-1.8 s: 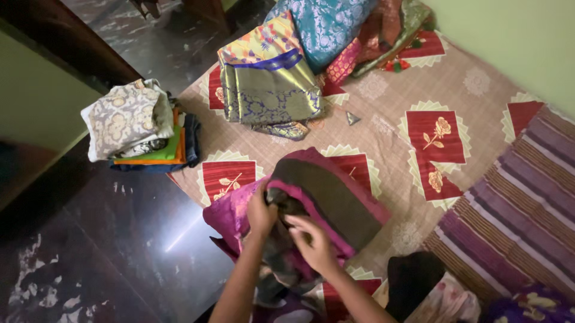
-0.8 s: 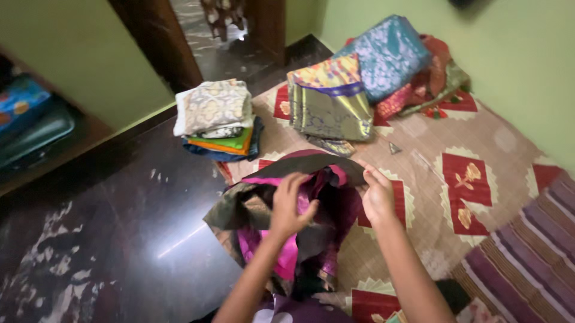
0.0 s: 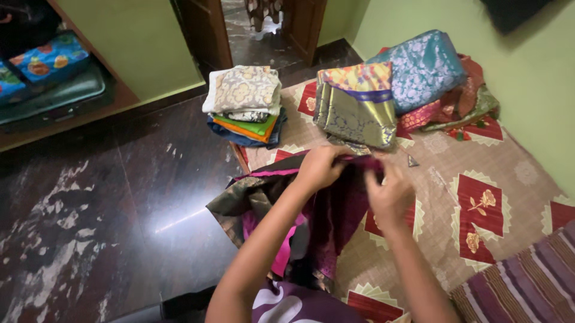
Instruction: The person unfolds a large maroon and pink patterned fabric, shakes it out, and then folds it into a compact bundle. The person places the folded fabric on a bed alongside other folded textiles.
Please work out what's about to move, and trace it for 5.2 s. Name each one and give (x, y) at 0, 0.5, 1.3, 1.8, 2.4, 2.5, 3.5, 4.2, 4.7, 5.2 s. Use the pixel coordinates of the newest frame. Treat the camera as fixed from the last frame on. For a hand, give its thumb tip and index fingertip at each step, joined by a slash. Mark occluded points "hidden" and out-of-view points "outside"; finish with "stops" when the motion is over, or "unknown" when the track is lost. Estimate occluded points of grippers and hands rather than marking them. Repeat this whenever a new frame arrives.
maroon and pink saree with dark border: (313, 215) (296, 198) (300, 198) (226, 146) (234, 196) (246, 190) (280, 216) (291, 223) (293, 224) (289, 207)
left hand: (343, 164)/(352, 153) (275, 201)/(265, 185) (270, 176)/(270, 173) (99, 80)/(100, 66) (198, 179)/(187, 175) (209, 174)/(195, 174) (220, 167)/(217, 163) (271, 202)/(268, 191) (291, 212)/(276, 177) (278, 179)/(273, 174)
right hand: (367, 166)/(376, 157) (374, 141)/(374, 134) (392, 155)/(391, 148) (388, 61)/(390, 64) (387, 75)/(392, 70) (407, 78)/(414, 70) (424, 141)/(424, 139) (432, 169)/(429, 171) (426, 169)/(423, 170) (421, 183)/(421, 176)

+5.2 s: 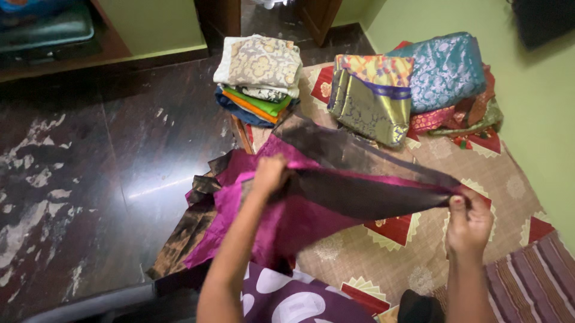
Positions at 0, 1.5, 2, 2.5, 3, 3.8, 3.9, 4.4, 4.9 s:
maroon and pink saree with dark border: (305, 205) (277, 208) (263, 201) (217, 217) (240, 217) (259, 149) (276, 143) (302, 144) (308, 156)
left hand: (292, 172)/(287, 166) (238, 210)/(229, 207) (250, 205)/(247, 200) (284, 188)/(277, 183) (243, 217)/(239, 189) (164, 149)/(158, 149) (201, 171)/(193, 163) (240, 201)/(230, 187) (261, 247)/(252, 240)
right hand: (455, 199)/(455, 191) (401, 163)/(393, 168) (315, 145)/(318, 138) (296, 190)/(290, 169) (300, 190)/(293, 182) (392, 85)/(389, 81) (387, 87)/(384, 86) (428, 101)/(423, 103) (426, 121)/(423, 122)

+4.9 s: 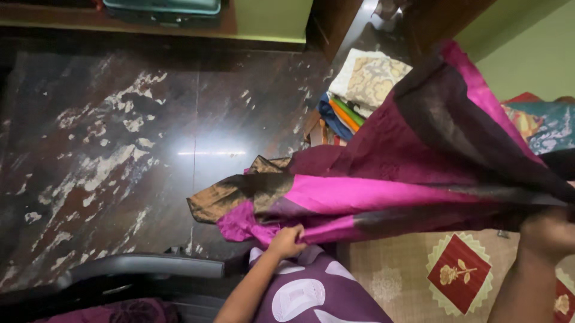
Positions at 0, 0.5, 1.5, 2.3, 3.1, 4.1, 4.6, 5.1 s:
maroon and pink saree with dark border: (391, 179) (396, 186) (384, 200) (408, 185) (394, 195) (379, 198) (389, 200) (389, 206)
left hand: (305, 247)/(299, 237) (290, 185)/(285, 153) (336, 183)/(328, 179) (365, 179)/(356, 177) (305, 203)/(296, 189) (314, 179)/(315, 167) (349, 180)/(347, 175) (352, 172)/(351, 167)
right hand: (559, 195)/(555, 195) (547, 214)/(549, 221) (522, 195)/(557, 191) (413, 223)/(407, 211) (467, 162)/(464, 150) (454, 175)/(452, 166) (435, 194)/(435, 181) (438, 206)/(432, 199)

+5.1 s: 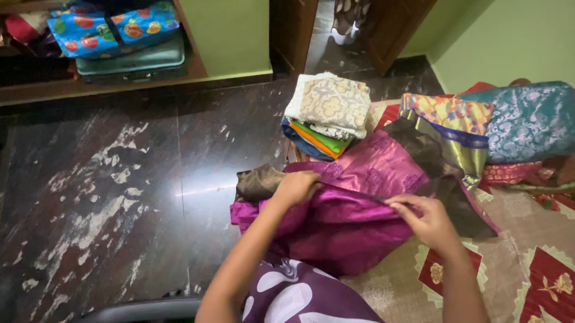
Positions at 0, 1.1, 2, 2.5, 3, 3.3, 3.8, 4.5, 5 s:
maroon and pink saree with dark border: (355, 214) (353, 213) (337, 209) (344, 212) (367, 202) (370, 202) (378, 202) (371, 204) (358, 197)
left hand: (319, 187)/(318, 182) (327, 208)/(321, 195) (287, 188)/(283, 183) (319, 199)/(327, 191) (295, 208)/(288, 206) (301, 211)/(291, 208) (324, 195)/(320, 191) (358, 167)/(359, 162) (312, 188)/(312, 186)
right hand: (396, 207)/(390, 200) (366, 173)/(366, 171) (398, 156)/(397, 159) (368, 158)/(369, 159) (424, 141)/(422, 143) (415, 155)/(414, 157) (461, 178)/(458, 179) (352, 181)/(349, 156) (384, 158)/(377, 151)

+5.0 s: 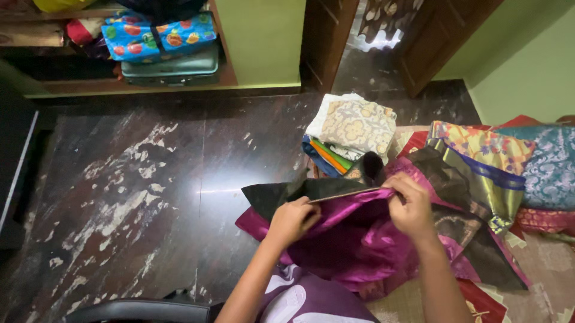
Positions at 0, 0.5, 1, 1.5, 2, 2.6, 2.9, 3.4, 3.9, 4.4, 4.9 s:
maroon and pink saree with dark border: (364, 231) (377, 229) (374, 231) (375, 220) (397, 226) (391, 235) (382, 235) (389, 243) (380, 237) (389, 236) (393, 234)
left hand: (317, 216)/(317, 213) (286, 196)/(290, 182) (325, 170)/(319, 165) (333, 176)/(329, 171) (329, 179)/(325, 174) (366, 221)/(373, 211) (354, 223)/(338, 217) (350, 218)/(342, 214) (327, 180)/(329, 182) (338, 210)/(339, 200) (331, 205)/(334, 204)
right hand: (394, 195)/(386, 187) (504, 193)/(505, 192) (383, 217)/(380, 212) (356, 221)/(371, 198) (362, 230)/(358, 226) (383, 221)/(378, 218) (401, 211)/(397, 207) (355, 219)/(358, 209) (360, 237)/(354, 231) (353, 207)/(353, 207) (344, 206)/(348, 204)

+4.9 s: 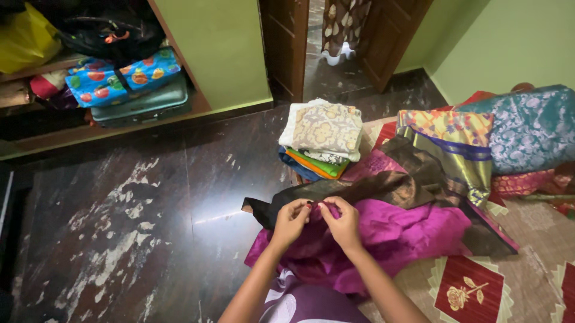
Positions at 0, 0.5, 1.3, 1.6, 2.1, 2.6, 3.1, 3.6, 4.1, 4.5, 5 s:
maroon and pink saree with dark border: (373, 224) (363, 225) (340, 228) (332, 228) (330, 236) (334, 225) (337, 229) (321, 227) (323, 228) (330, 226) (331, 228)
left hand: (310, 207)/(314, 205) (248, 197)/(249, 192) (169, 238)/(173, 232) (149, 235)/(152, 229) (229, 196)/(231, 191) (263, 219)/(255, 190) (227, 211)/(233, 194) (176, 208)/(180, 199) (173, 207)/(178, 201) (223, 205)/(230, 186) (240, 209)/(244, 193)
right hand: (322, 205)/(325, 203) (314, 220)/(319, 213) (313, 185)/(313, 165) (318, 175)/(318, 172) (259, 199)/(261, 191) (261, 216)/(256, 209) (281, 208)/(284, 196) (338, 201)/(336, 195) (336, 204)/(335, 201) (273, 190)/(270, 185) (250, 203)/(247, 195)

